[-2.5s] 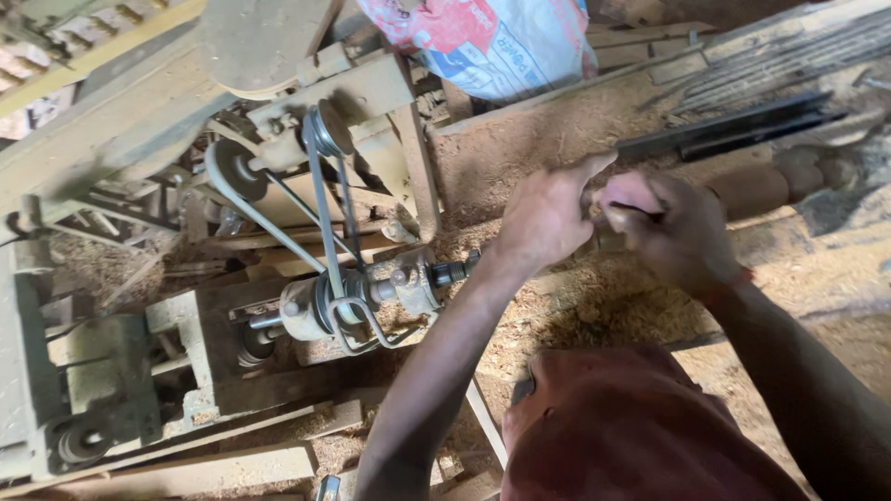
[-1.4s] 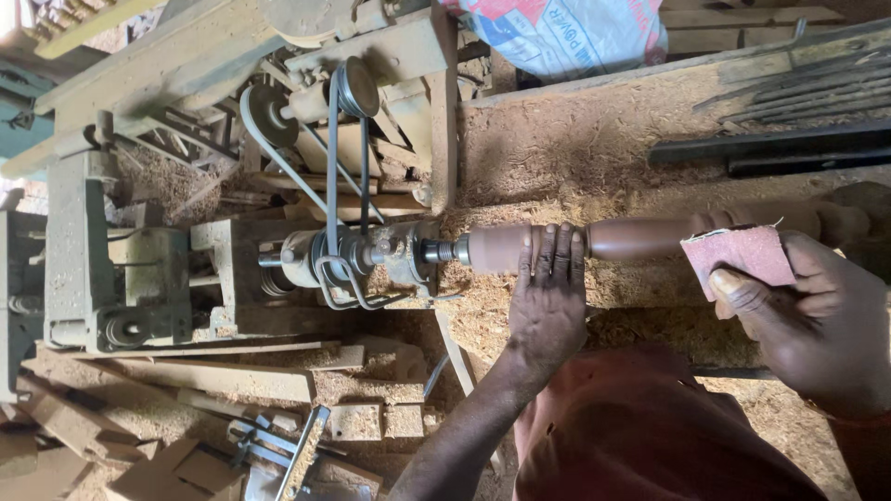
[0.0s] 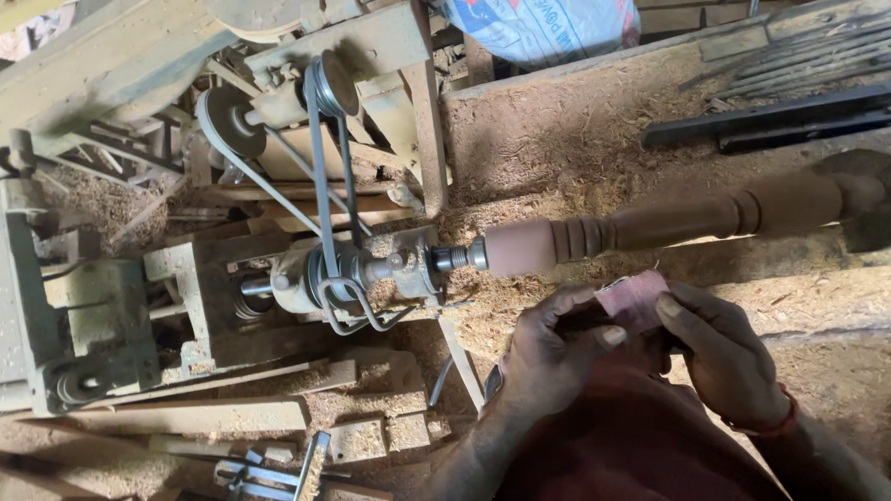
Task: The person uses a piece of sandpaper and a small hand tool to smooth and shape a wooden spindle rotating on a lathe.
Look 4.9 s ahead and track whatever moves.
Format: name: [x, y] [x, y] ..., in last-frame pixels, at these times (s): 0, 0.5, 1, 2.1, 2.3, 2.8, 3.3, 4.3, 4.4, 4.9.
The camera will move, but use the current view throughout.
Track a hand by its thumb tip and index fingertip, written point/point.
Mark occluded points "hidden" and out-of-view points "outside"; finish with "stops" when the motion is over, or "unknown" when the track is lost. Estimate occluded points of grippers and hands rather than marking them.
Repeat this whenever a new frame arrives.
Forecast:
pink sandpaper piece: [633, 299] [539, 298] [521, 301] [531, 317] [545, 316] [598, 256] [592, 246] stops
left hand: [621, 332]/[618, 308] [516, 321]/[522, 273] [505, 319]/[507, 286] [518, 327]/[530, 282] [530, 315]/[540, 302] [576, 247]/[600, 240] [566, 251]/[589, 245] [565, 246]/[590, 236] [562, 248]/[585, 236] [570, 246]/[594, 231]
right hand: [670, 301]/[638, 317] [572, 308]/[562, 304] [547, 320]/[546, 315] [547, 345]/[554, 327] [554, 346]/[557, 325] [595, 273]/[604, 253] [579, 251]/[590, 250] [597, 298]/[596, 246] [600, 296]/[597, 248] [600, 295]/[592, 258]

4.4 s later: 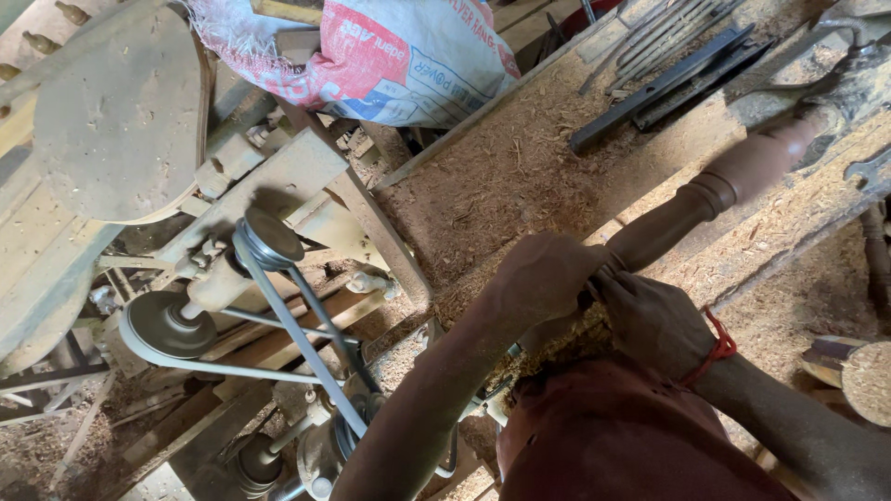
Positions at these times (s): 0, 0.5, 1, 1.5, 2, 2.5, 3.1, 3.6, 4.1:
left hand: [573, 295]/[587, 274] [579, 289]/[592, 266] [578, 303]/[586, 270] [582, 285]/[582, 267] [575, 285]/[586, 266] [586, 287]/[588, 269] stops
right hand: [620, 314]/[593, 272] [620, 314]/[595, 284] [623, 304]/[600, 283] [627, 294]/[595, 279] [630, 291]/[600, 283] [625, 288]/[598, 282] [625, 283]/[598, 283] stops

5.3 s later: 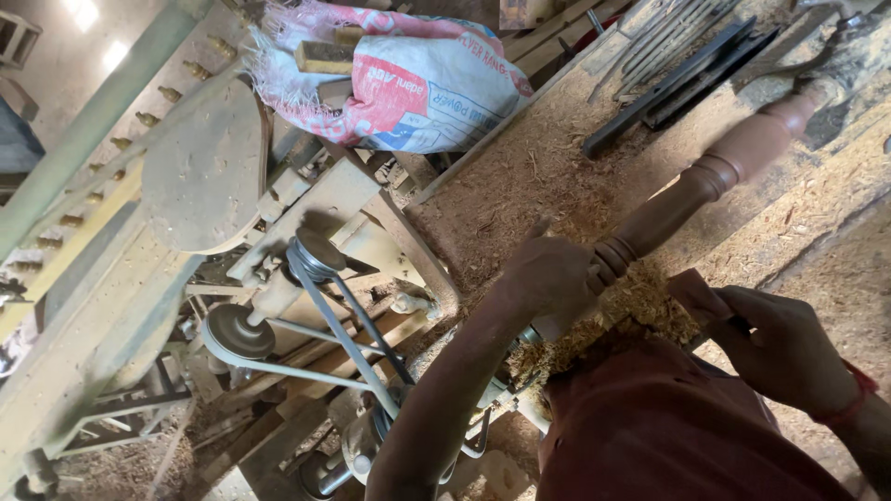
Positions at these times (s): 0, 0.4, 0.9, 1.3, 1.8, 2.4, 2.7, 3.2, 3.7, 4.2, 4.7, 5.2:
pink sandpaper piece: [697, 296] [680, 298] [663, 280] [659, 273] [631, 266] [606, 273] [608, 276] [611, 279] [614, 277] [614, 275] [609, 273] [607, 272]
left hand: [581, 293]/[577, 297] [592, 299]/[589, 286] [599, 277]/[621, 260] [626, 275]/[628, 261] [605, 270]/[612, 259] [590, 277]/[607, 262] [590, 281]/[598, 262] [595, 278]/[603, 262] [601, 263]/[608, 245] [590, 282]/[621, 227] [593, 285]/[613, 243] [594, 292]/[595, 257]
right hand: [695, 320]/[700, 302] [684, 326]/[680, 299] [669, 304]/[657, 297] [658, 300]/[647, 283] [642, 283]/[631, 261] [613, 298]/[606, 267] [617, 294]/[605, 267] [631, 309]/[610, 274] [628, 297]/[611, 270] [632, 306]/[606, 268] [635, 306]/[604, 274] [628, 302]/[607, 284]

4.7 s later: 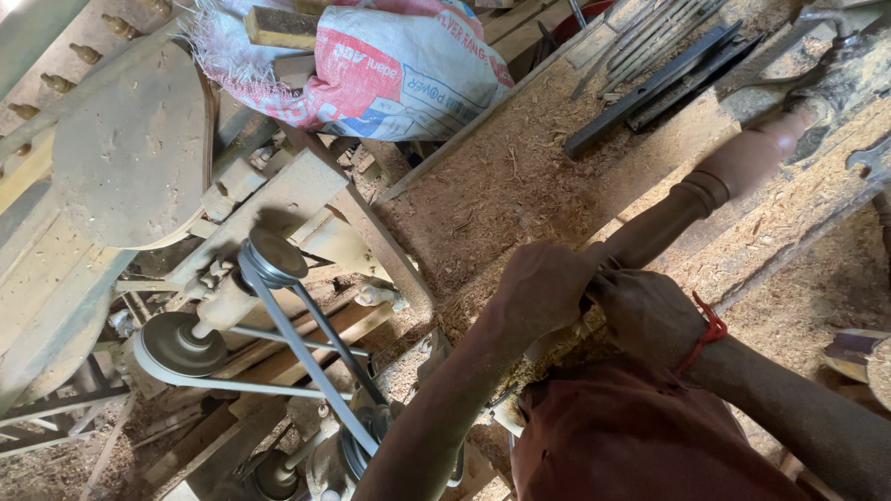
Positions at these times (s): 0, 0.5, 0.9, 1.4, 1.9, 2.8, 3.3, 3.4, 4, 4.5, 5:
pink sandpaper piece: [592, 288] [589, 287] [589, 287] [587, 290] [587, 285] [585, 277] [583, 270] [583, 271] [586, 272] [586, 269] [587, 264]
left hand: [576, 302]/[598, 259] [577, 310]/[579, 274] [581, 306]/[581, 275] [575, 319]/[580, 282] [581, 301]/[585, 276] [568, 283]/[579, 268] [580, 284]/[582, 257] [581, 285]/[580, 260] [588, 285]/[582, 259] [586, 286]/[582, 261] [585, 279]/[580, 258]
right hand: [616, 321]/[586, 287] [609, 317]/[588, 298] [611, 309]/[595, 297] [610, 314]/[585, 297] [613, 302]/[581, 293] [615, 297]/[594, 282] [619, 293]/[593, 280] [616, 286]/[593, 282] stops

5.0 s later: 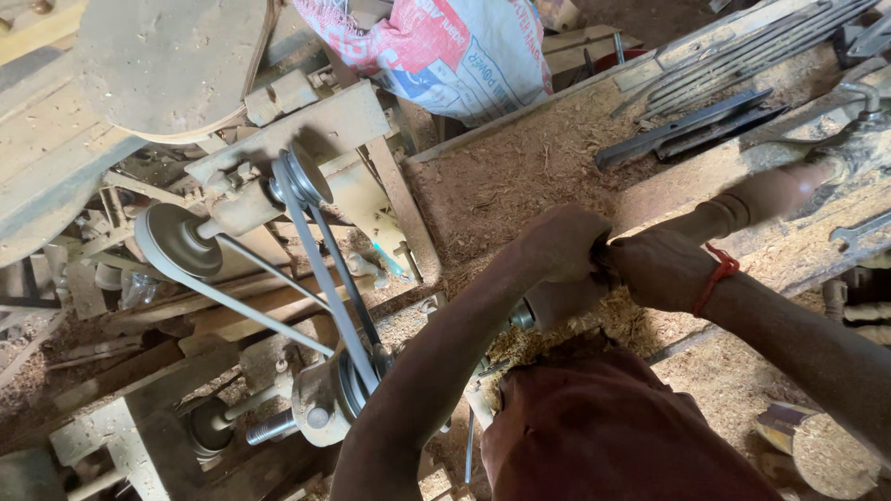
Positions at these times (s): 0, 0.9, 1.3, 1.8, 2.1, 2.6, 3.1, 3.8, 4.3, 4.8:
pink sandpaper piece: [601, 256] [642, 254] [647, 253] [647, 265] [644, 273] [657, 264] [674, 254] [626, 270] [602, 282] [600, 284]
left hand: [598, 268]/[597, 249] [627, 261]/[630, 233] [628, 265]/[648, 233] [637, 265]/[645, 228] [639, 261]/[653, 228] [650, 267]/[646, 256] [647, 258]/[647, 257] [599, 261]/[613, 252] [585, 276]/[594, 268] [576, 276]/[594, 267]
right hand: [626, 277]/[604, 271] [634, 280]/[620, 266] [641, 278]/[631, 265] [630, 302]/[658, 242] [630, 295]/[651, 250] [657, 279]/[653, 260] [669, 272]/[656, 249] [624, 290]/[626, 275] [600, 293]/[604, 272] [597, 299]/[604, 276]

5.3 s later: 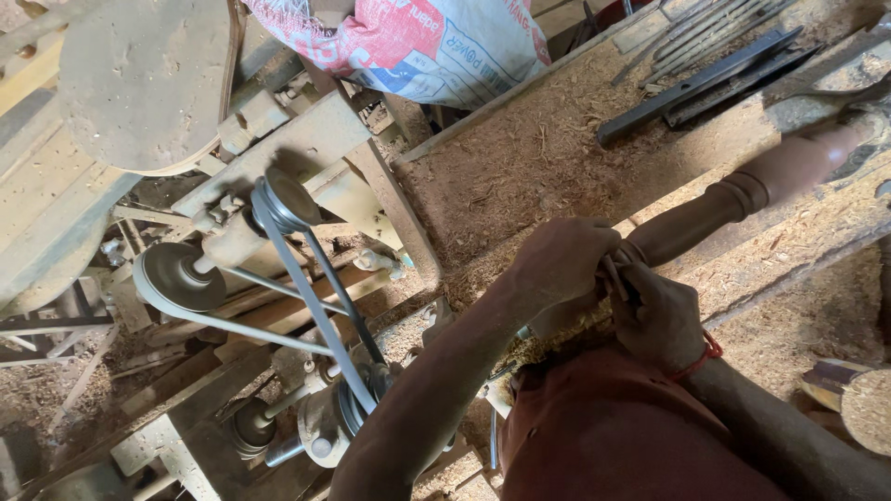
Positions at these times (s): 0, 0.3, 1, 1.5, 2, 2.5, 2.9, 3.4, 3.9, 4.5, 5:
left hand: [592, 270]/[609, 255] [592, 268]/[604, 258] [590, 268]/[601, 261] [596, 267]/[596, 262] [592, 269]/[594, 264] [594, 269]/[591, 265] [599, 268]/[593, 261] [586, 269]/[595, 265] [589, 266]/[595, 261] stops
right hand: [613, 290]/[615, 271] [612, 286]/[614, 268] [614, 278]/[609, 253] [615, 279]/[608, 257] [619, 285]/[613, 262] [617, 283]/[610, 262] [620, 279]/[611, 259] [610, 292]/[608, 259] [607, 286]/[605, 256] [608, 275]/[606, 266] [620, 288]/[621, 258]

